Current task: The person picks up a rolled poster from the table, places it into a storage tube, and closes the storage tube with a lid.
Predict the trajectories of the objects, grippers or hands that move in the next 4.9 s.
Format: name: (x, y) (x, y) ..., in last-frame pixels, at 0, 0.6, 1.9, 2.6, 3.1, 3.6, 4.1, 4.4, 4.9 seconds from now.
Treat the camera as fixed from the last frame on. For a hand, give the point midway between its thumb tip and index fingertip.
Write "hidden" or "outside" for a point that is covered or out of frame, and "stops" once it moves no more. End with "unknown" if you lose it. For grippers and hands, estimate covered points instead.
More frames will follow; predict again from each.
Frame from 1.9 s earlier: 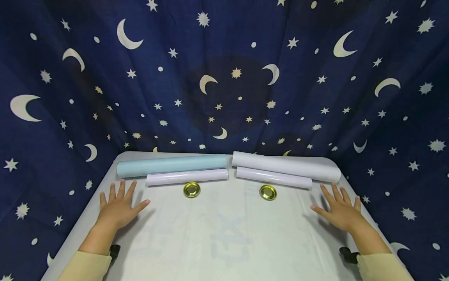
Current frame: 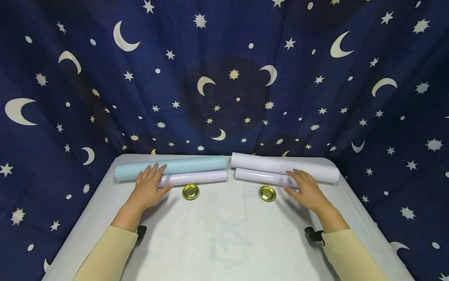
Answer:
light blue storage tube: (170, 166) (170, 166) (170, 166) (171, 167) (171, 167) (169, 168) (166, 168) (166, 170) (169, 175)
rolled white poster: (272, 178) (272, 178) (273, 178) (272, 179) (271, 179) (272, 176) (275, 171) (277, 170) (272, 173)

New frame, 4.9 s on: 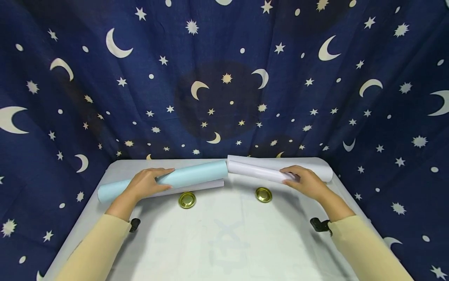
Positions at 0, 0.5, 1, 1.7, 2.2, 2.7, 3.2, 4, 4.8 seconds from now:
light blue storage tube: (164, 180) (166, 183) (167, 184) (170, 186) stops
rolled white poster: (267, 174) (264, 178) (256, 179) (244, 181) (238, 182) stops
left hand: (179, 178) (181, 181) (182, 183) (185, 187) stops
right hand: (290, 178) (285, 180) (280, 181) (270, 182) (263, 181) (259, 180) (270, 174) (282, 177) (278, 177)

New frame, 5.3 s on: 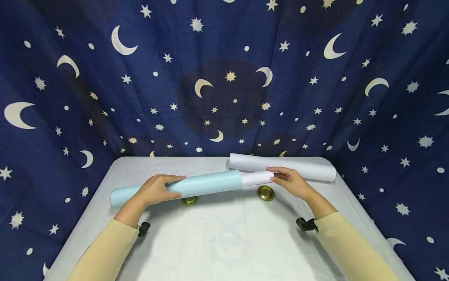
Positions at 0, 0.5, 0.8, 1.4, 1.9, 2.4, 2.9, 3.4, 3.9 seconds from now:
rolled white poster: (233, 180) (226, 181) (221, 181) (213, 183) (208, 184) hidden hidden hidden hidden
right hand: (277, 175) (271, 176) (267, 176) (260, 177) (255, 180) (255, 181) (267, 179) (275, 181) (275, 186)

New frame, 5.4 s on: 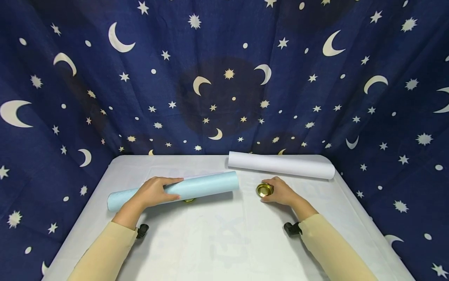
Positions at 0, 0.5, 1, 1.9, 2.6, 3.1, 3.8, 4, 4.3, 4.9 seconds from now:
gold metal lid: (265, 190) (266, 189) (268, 186) (265, 180) (255, 177) (248, 179) (244, 179) stops
right hand: (269, 191) (270, 190) (274, 187) (271, 181) (261, 178) (255, 178) (251, 179) (251, 179) stops

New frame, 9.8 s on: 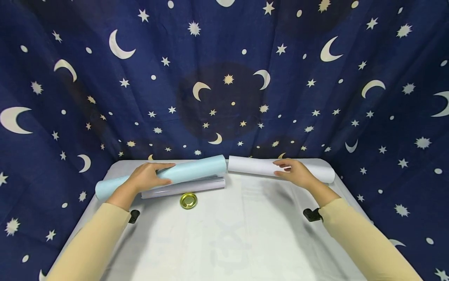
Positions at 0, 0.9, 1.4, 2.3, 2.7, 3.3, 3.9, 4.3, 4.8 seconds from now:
white storage tube: (281, 168) (282, 168) (282, 168) (281, 170) (281, 170) (283, 173) (285, 177) (286, 179) (288, 182)
left hand: (180, 174) (180, 170) (183, 172) (184, 173) (183, 173) (182, 180) (180, 186) (180, 190) (179, 191)
right hand: (281, 168) (287, 165) (285, 166) (283, 169) (283, 169) (285, 173) (287, 176) (288, 179) (289, 182)

